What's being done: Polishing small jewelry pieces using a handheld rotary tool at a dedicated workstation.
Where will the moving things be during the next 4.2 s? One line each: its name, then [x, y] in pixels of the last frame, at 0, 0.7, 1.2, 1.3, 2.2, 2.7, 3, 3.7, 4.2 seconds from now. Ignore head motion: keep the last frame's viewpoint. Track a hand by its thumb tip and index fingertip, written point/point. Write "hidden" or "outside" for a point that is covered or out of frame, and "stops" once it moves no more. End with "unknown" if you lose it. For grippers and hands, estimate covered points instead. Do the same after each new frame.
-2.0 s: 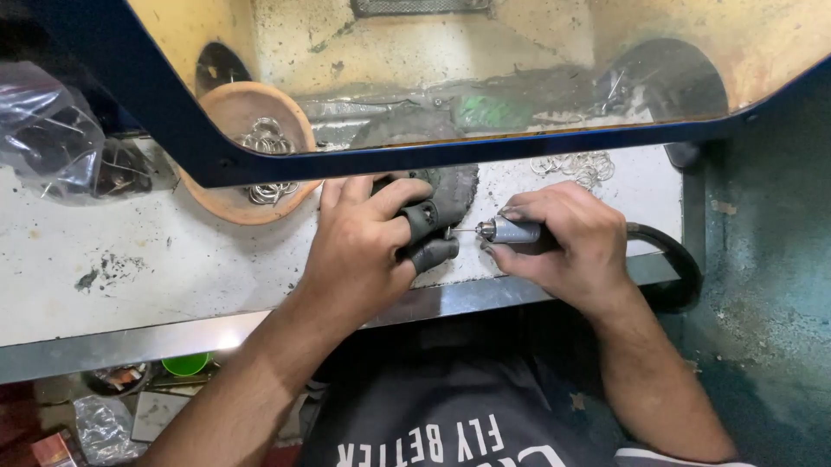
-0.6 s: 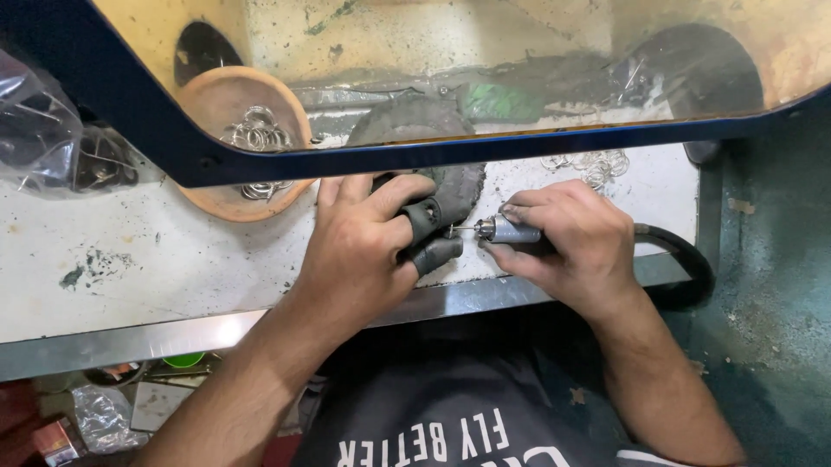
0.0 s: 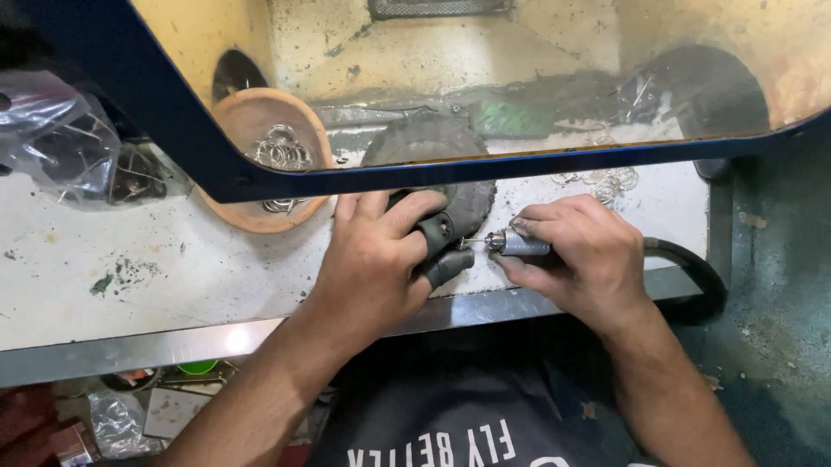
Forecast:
handheld rotary tool: [531, 244] [538, 243] [537, 244] [535, 243] [538, 245] [536, 246] [539, 244] [531, 244] [602, 237]
left hand: [464, 253]/[432, 243] [470, 258]/[437, 239] [471, 260]/[431, 240] [470, 258]/[435, 240] [467, 261]/[433, 240] [467, 260]/[442, 235] [465, 260]/[445, 235] [469, 261]/[453, 229] [474, 263]/[438, 231]
right hand: [496, 255]/[521, 229] [499, 255]/[530, 226] [498, 253]/[529, 225] [496, 256]/[523, 225] [507, 251]/[525, 223] [499, 256]/[526, 228] [507, 251]/[526, 225] [496, 255]/[521, 229] [579, 231]/[614, 226]

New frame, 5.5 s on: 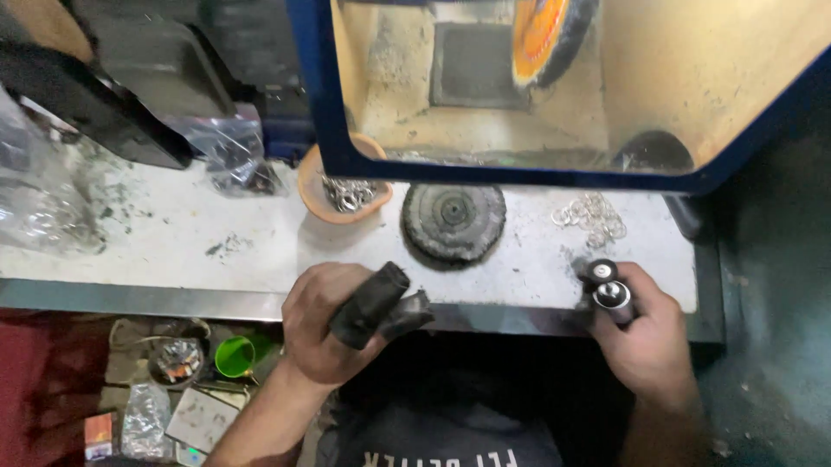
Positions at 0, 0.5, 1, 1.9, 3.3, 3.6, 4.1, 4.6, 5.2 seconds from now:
handheld rotary tool: [615, 302] [548, 334] [541, 353] [647, 232] [641, 222] [636, 221] [659, 228] [645, 236] [507, 229]
left hand: [389, 317]/[370, 281] [488, 310]/[469, 272] [492, 343]/[507, 281] [465, 239]/[463, 232] [463, 253]/[465, 242] [459, 256]/[461, 243] [456, 255]/[467, 244] [466, 261]/[468, 237] [449, 242]/[444, 233]
right hand: [582, 298]/[587, 272] [487, 351]/[490, 310] [490, 361]/[490, 326] [622, 225]/[633, 218] [614, 226]/[634, 208] [610, 225]/[628, 208] [622, 235]/[650, 207] [609, 245]/[630, 211] [491, 243]/[508, 218]

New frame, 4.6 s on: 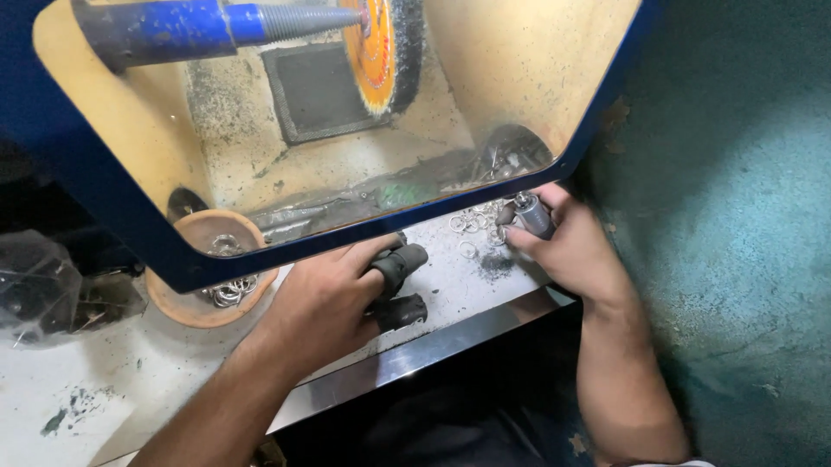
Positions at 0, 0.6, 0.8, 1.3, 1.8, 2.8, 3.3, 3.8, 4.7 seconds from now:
handheld rotary tool: [536, 218] [416, 254] [426, 242] [448, 245] [456, 246] [475, 238] [467, 270] stops
small silver ring: hidden [390, 277] [394, 277] [395, 280] [397, 279] [402, 278] [398, 278] [405, 280] [407, 281]
left hand: [389, 305]/[382, 280] [364, 287]/[355, 282] [357, 288]/[360, 283] [376, 280]/[379, 273] [406, 290]/[387, 276] [382, 287]/[382, 279] [375, 272]/[382, 276] [415, 289]/[397, 270] [416, 291]/[395, 275]
right hand: [511, 236]/[516, 199] [406, 272]/[414, 242] [404, 268]/[428, 231] [405, 284]/[451, 234] [425, 259]/[457, 219] [458, 244]/[471, 215] [439, 276]/[458, 260] [442, 283]/[449, 258] [439, 282]/[451, 260]

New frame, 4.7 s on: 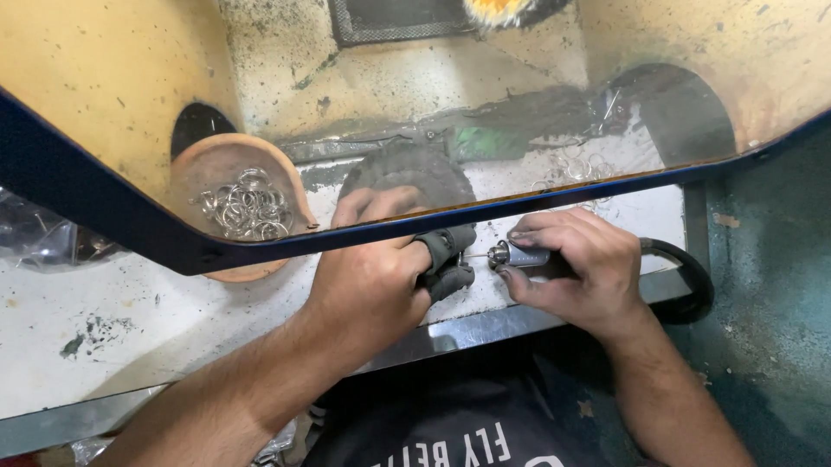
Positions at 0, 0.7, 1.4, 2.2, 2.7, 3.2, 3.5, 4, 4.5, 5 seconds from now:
left hand: [469, 273]/[448, 249] [469, 272]/[438, 256] [438, 264]/[418, 267] [467, 272]/[452, 250] [467, 267]/[443, 256] [457, 259]/[437, 260] [446, 256]/[427, 267] [450, 262]/[427, 261] [464, 269]/[446, 251] [470, 269]/[438, 255]

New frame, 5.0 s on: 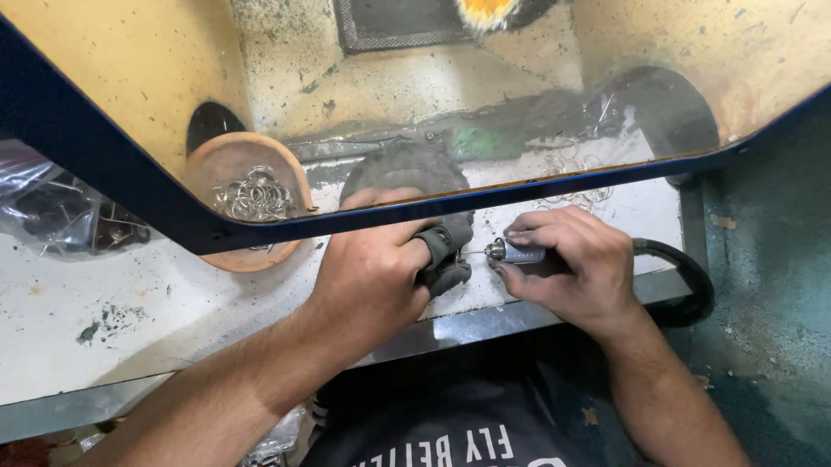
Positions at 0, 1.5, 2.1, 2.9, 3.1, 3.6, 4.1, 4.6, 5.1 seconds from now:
handheld rotary tool: [528, 252] [530, 254] [589, 237] [587, 236] [586, 237] [586, 241] [585, 253] [584, 246] [593, 242]
left hand: [470, 263]/[439, 249] [466, 262]/[428, 259] [431, 254]/[417, 263] [472, 261]/[425, 255] [452, 245]/[432, 247] [482, 280]/[441, 237] [306, 262]/[247, 245] [349, 309]/[315, 285] [347, 326]/[320, 304]
right hand: [499, 258]/[519, 241] [494, 261]/[526, 243] [570, 234]/[600, 232] [566, 236]/[597, 233] [569, 234]/[599, 235] [578, 238]/[593, 231] [562, 251]/[593, 231] [563, 253]/[595, 224] unknown

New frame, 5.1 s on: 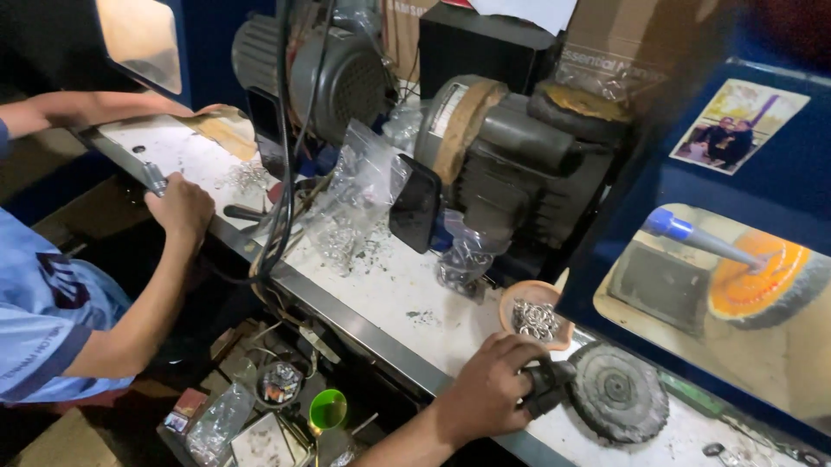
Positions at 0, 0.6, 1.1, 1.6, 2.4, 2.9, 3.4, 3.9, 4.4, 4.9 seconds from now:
handheld rotary tool: outside outside outside outside outside outside [634, 423] [651, 420] [655, 425] [694, 465]
left hand: [550, 400]/[541, 377] [563, 429]/[565, 397] [518, 410]/[522, 406] [547, 439]/[570, 415] [603, 449]/[612, 421] [600, 453]/[612, 422] [611, 456]/[624, 422] [592, 438]/[594, 411] [616, 445]/[617, 412] [618, 448]/[613, 418]

